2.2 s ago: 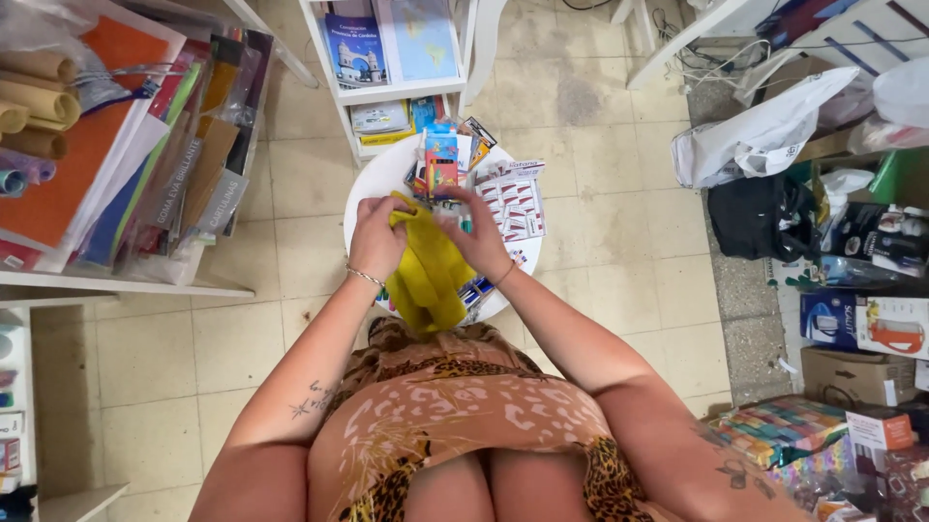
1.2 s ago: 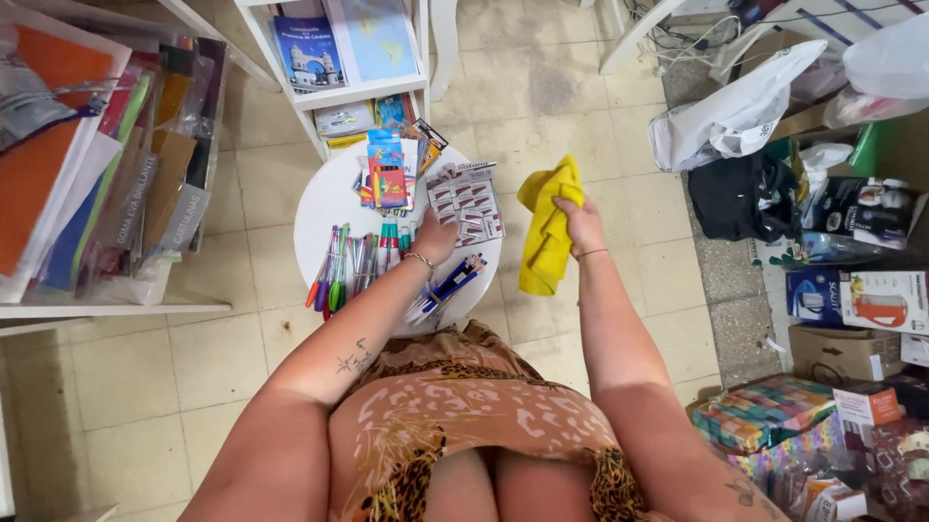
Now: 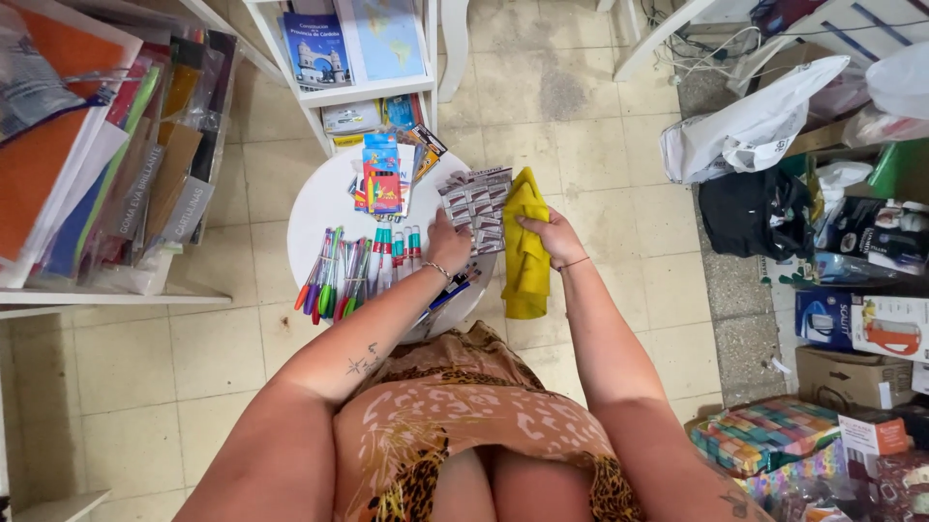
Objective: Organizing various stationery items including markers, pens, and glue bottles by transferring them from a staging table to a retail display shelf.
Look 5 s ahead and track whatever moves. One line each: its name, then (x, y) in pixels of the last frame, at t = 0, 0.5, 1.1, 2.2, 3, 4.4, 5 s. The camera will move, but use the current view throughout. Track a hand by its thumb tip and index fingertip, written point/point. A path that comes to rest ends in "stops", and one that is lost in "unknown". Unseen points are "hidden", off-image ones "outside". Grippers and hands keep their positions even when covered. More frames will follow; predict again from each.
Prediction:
yellow cloth: (525, 244) (522, 237) (489, 275) (458, 205) (465, 211) stops
white and maroon blister cards: (478, 209) (459, 198) (426, 209) (345, 214) (210, 307) outside outside
left hand: (471, 229)/(442, 212) (419, 204)/(420, 202) (372, 213)/(382, 209) (294, 232)/(318, 227) (167, 348)/(196, 333) outside outside
right hand: (516, 222)/(520, 206) (510, 206)/(510, 196) (482, 190)/(470, 194) (438, 201)/(483, 166) (265, 278)/(259, 261) outside outside

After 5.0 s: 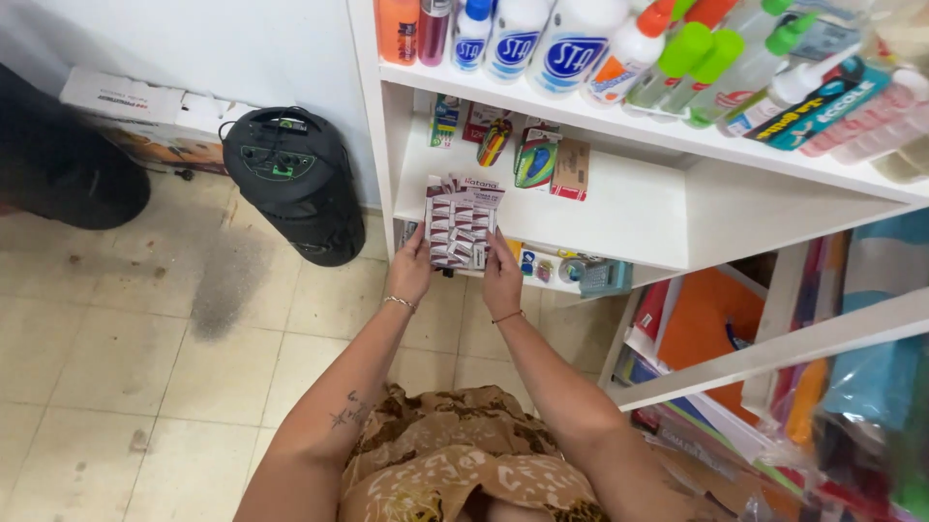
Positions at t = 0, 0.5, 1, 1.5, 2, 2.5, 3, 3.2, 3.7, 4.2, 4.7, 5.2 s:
white and maroon blister cards: (460, 225) (455, 185) (457, 181) (450, 176) (438, 178) stops
left hand: (425, 242)/(424, 222) (424, 197)/(422, 181) (437, 198)/(426, 172) (434, 212)/(439, 185) (436, 277)/(457, 245) (554, 485)/(610, 473) outside outside outside outside outside outside
right hand: (492, 250)/(488, 231) (479, 206)/(473, 190) (448, 204)/(477, 176) (444, 211)/(449, 181) (446, 290)/(458, 249) (563, 499)/(609, 481) outside outside outside outside outside outside

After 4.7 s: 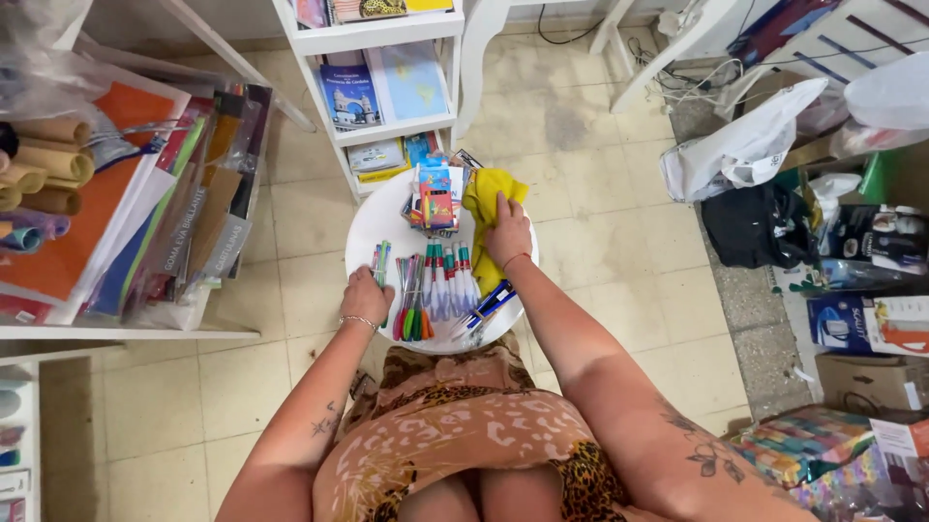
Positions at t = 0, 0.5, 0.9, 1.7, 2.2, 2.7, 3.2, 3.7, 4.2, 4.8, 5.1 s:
yellow cloth: (492, 218) (527, 186) (445, 220) (444, 253) (520, 209) (495, 219) (513, 207) stops
bundle of colored pens, mostly green and blue: (379, 271) (386, 249) (443, 283) (442, 279) (386, 220) (380, 244) (383, 272) (143, 446) outside outside outside
left hand: (389, 289)/(369, 277) (385, 232)/(395, 233) (444, 218)/(458, 224) (398, 209)/(409, 206) (370, 210)/(395, 213) (386, 242)/(384, 230) (368, 262)/(382, 251) (92, 456)/(129, 406) outside outside outside
right hand: (491, 230)/(500, 191) (535, 190)/(560, 155) (450, 236)/(449, 203) (455, 274)/(452, 243) (532, 204)/(547, 175) (485, 215)/(497, 196) (408, 261)/(394, 202) (209, 494)/(110, 448) outside outside outside

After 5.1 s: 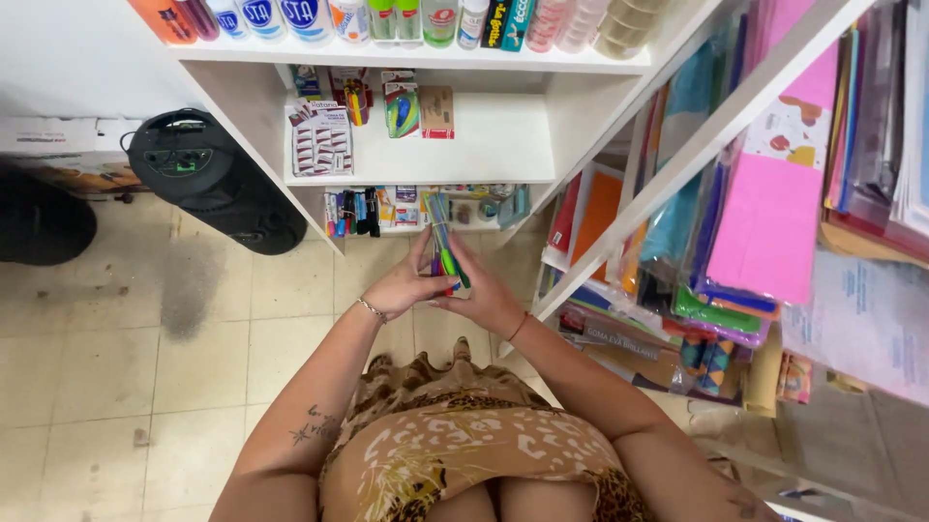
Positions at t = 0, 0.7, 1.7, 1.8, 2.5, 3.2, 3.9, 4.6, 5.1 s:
bundle of colored pens, mostly green and blue: (443, 242) (390, 145) (372, 139) (374, 141) (369, 118) (383, 126) hidden hidden hidden
left hand: (460, 286)/(425, 228) (407, 187)/(385, 160) (381, 163)/(370, 144) (382, 169)/(372, 147) (383, 167)/(380, 144) (464, 253)/(484, 229) outside outside outside
right hand: (430, 305)/(445, 233) (392, 199)/(400, 161) (381, 169)/(384, 139) (384, 172)/(385, 143) (373, 168)/(370, 132) (474, 262)/(485, 232) outside outside outside

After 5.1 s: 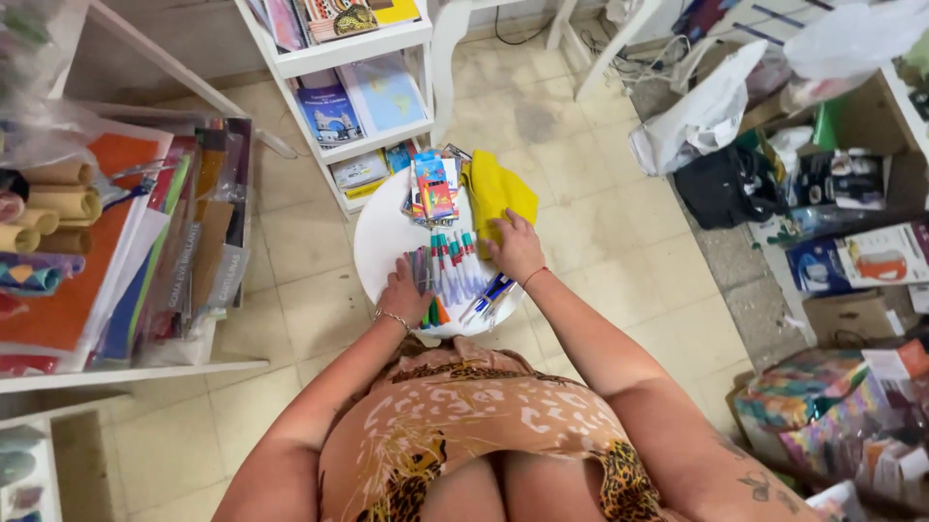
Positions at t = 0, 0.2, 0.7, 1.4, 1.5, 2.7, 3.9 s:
yellow cloth: (501, 199) (495, 203) (518, 181) (476, 169) (468, 180) (501, 185) (531, 209)
bundle of colored pens with orange and purple caps: (425, 284) (427, 286) (414, 281) (467, 253) (464, 248) (404, 207) (408, 248)
left hand: (433, 294)/(399, 260) (444, 292)/(400, 272) (435, 284)/(408, 281) (496, 271)/(472, 237) (484, 249)/(465, 223) (408, 197)/(424, 204) (426, 248)/(391, 236)
right hand: (485, 241)/(491, 219) (480, 223)/(505, 188) (527, 176)/(532, 160) (499, 175)/(502, 153) (485, 197)/(484, 174) (545, 176)/(549, 151) (454, 294)/(427, 227)

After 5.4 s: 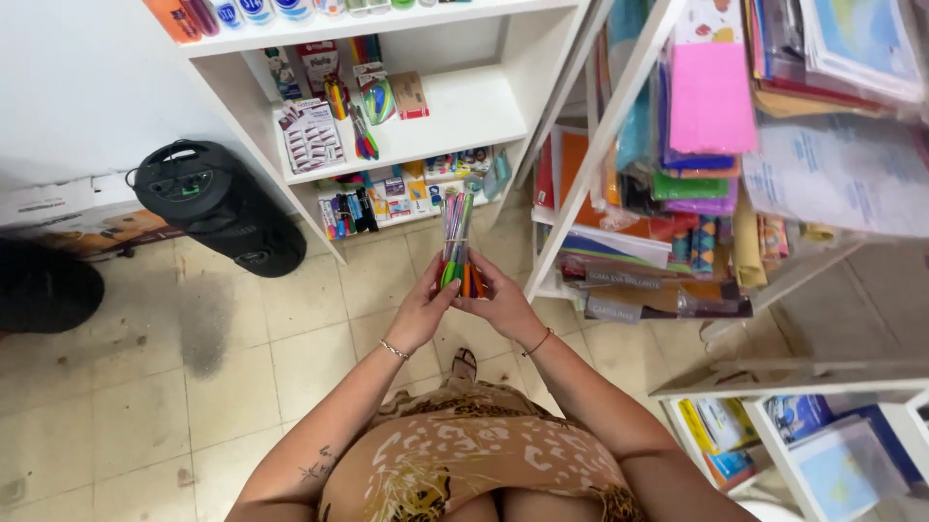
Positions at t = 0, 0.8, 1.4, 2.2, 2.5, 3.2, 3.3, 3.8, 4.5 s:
bundle of colored pens with orange and purple caps: (459, 244) (407, 144) (395, 137) (388, 123) (387, 120) (387, 125) (387, 125) (387, 125) hidden
left hand: (462, 279)/(442, 250) (414, 169)/(402, 160) (400, 160)/(391, 147) (397, 158)/(388, 139) (399, 162)/(391, 138) (404, 175)/(399, 144) (407, 186)/(404, 151) (458, 260)/(473, 225) (586, 464)/(631, 455)
right hand: (451, 305)/(472, 248) (411, 176)/(418, 148) (398, 159)/(403, 143) (395, 141)/(390, 126) (398, 142)/(394, 125) (410, 153)/(395, 132) (415, 169)/(403, 147) (480, 248)/(473, 220) (608, 485)/(637, 465)

